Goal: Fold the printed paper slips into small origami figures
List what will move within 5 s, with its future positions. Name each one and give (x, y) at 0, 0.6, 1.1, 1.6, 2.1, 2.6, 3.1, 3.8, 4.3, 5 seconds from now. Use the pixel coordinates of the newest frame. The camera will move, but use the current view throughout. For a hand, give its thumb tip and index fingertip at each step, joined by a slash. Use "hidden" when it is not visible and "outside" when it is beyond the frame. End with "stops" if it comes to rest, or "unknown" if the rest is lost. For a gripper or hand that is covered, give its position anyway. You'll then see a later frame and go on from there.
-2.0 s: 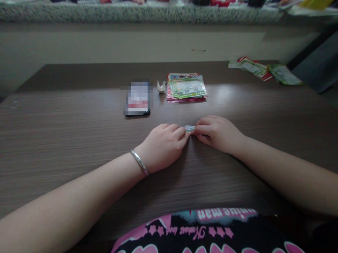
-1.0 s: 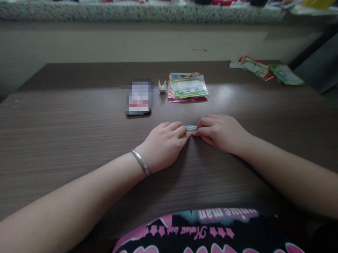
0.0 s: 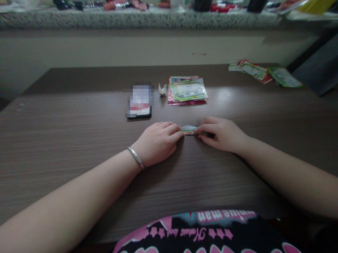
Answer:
folded printed paper slip: (189, 130) (188, 130) (187, 135) (185, 138) (186, 137) stops
left hand: (176, 141)/(184, 135) (180, 142)/(189, 135) (181, 142)/(187, 136) (178, 136)/(183, 136) (184, 140)/(181, 139) (184, 138)/(180, 138) (182, 139)/(181, 140) (183, 144)/(188, 141) (184, 146)/(187, 143) (181, 145)/(185, 140)
right hand: (202, 136)/(195, 134) (194, 135)/(194, 136) (197, 137)/(192, 138) (191, 141)/(187, 137) (189, 143)/(191, 140) (189, 140)/(193, 141) (190, 138)/(191, 139) (191, 136)/(192, 137) (193, 139)/(195, 141) (192, 135)/(193, 137)

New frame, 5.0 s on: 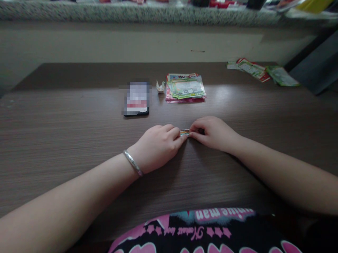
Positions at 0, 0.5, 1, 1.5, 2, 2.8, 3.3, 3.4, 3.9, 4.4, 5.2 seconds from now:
left hand: (179, 144)/(184, 139) (179, 143)/(184, 138) (179, 143)/(184, 138) (179, 144)/(184, 138) (178, 145)/(183, 138) (177, 145)/(182, 140) (170, 144)/(178, 142) (173, 142)/(179, 140) (178, 138)/(180, 135) (184, 138)/(186, 133) (182, 135)/(182, 133)
right hand: (191, 134)/(192, 136) (191, 134)/(193, 136) (191, 134)/(194, 136) (195, 140)/(191, 137) (193, 139)/(192, 137) (198, 137)/(196, 138) (202, 137)/(200, 137) (201, 136)/(198, 136) (192, 138)/(191, 136) (192, 136)/(191, 137) (191, 133)/(190, 133)

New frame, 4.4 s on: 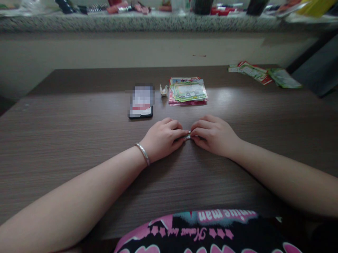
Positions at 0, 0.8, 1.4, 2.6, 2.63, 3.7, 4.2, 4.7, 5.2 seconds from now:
left hand: (186, 139)/(188, 134) (184, 135)/(184, 134) (187, 137)/(185, 134) (184, 138)/(185, 137) (184, 138)/(185, 137) (186, 139)/(183, 138) (185, 140)/(183, 140) (183, 139)/(179, 140) (180, 137)/(179, 139)

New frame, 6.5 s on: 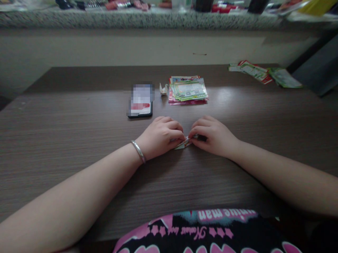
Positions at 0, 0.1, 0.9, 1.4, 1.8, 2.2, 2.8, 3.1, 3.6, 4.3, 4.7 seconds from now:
left hand: (184, 141)/(184, 141) (185, 141)/(184, 141) (187, 144)/(188, 141) (184, 147)/(192, 143) (183, 147)/(192, 142) (183, 146)/(190, 141) (187, 146)/(189, 140) (187, 147)/(189, 141) (187, 145)/(187, 142) (187, 140)/(183, 140) (188, 138)/(183, 138)
right hand: (191, 140)/(190, 139) (191, 140)/(191, 141) (194, 143)/(193, 145) (196, 138)/(194, 137) (196, 140)/(194, 140) (195, 142)/(193, 138) (197, 145)/(195, 144) (195, 144)/(193, 143) (195, 142)/(194, 143) (193, 138)/(193, 139) (193, 139)/(192, 139)

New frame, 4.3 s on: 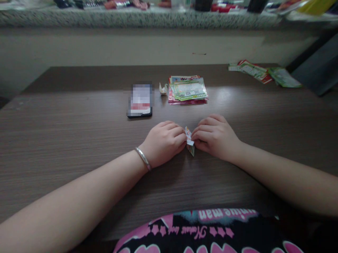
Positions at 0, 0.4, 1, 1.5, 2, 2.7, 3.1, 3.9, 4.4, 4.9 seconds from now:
folded printed paper slip: (190, 141) (189, 141) (189, 143) (190, 142) (190, 144) (193, 142) (195, 141) stops
left hand: (188, 141)/(183, 141) (189, 139)/(184, 139) (187, 139)/(185, 141) (186, 137)/(184, 139) (187, 138)/(187, 138) (189, 141)/(185, 139) (184, 145)/(192, 141) (185, 145)/(195, 139) (182, 146)/(196, 139) (182, 144)/(195, 142)
right hand: (193, 139)/(194, 140) (193, 139)/(192, 139) (192, 138)/(192, 139) (192, 139)/(194, 138) (191, 140)/(192, 140) (192, 137)/(194, 137) (193, 134)/(196, 137) (196, 135)/(197, 135) (201, 141)/(198, 142) (205, 141)/(196, 142)

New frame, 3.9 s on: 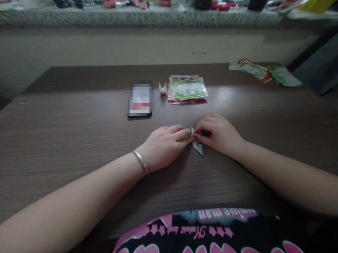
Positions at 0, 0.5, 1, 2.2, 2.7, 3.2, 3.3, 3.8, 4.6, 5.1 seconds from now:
left hand: (184, 145)/(194, 139) (181, 145)/(195, 139) (181, 143)/(194, 141) (188, 140)/(186, 136) (188, 139)/(187, 137) (189, 143)/(186, 144) (188, 144)/(187, 145) (182, 138)/(185, 137) (186, 142)/(189, 138) (185, 140)/(189, 139)
right hand: (195, 135)/(196, 135) (200, 141)/(197, 142) (204, 141)/(195, 142) (192, 144)/(191, 139) (192, 142)/(192, 139) (193, 144)/(193, 143) (194, 146)/(193, 143) (198, 140)/(192, 141) (195, 141)/(193, 139) (196, 139)/(195, 138)

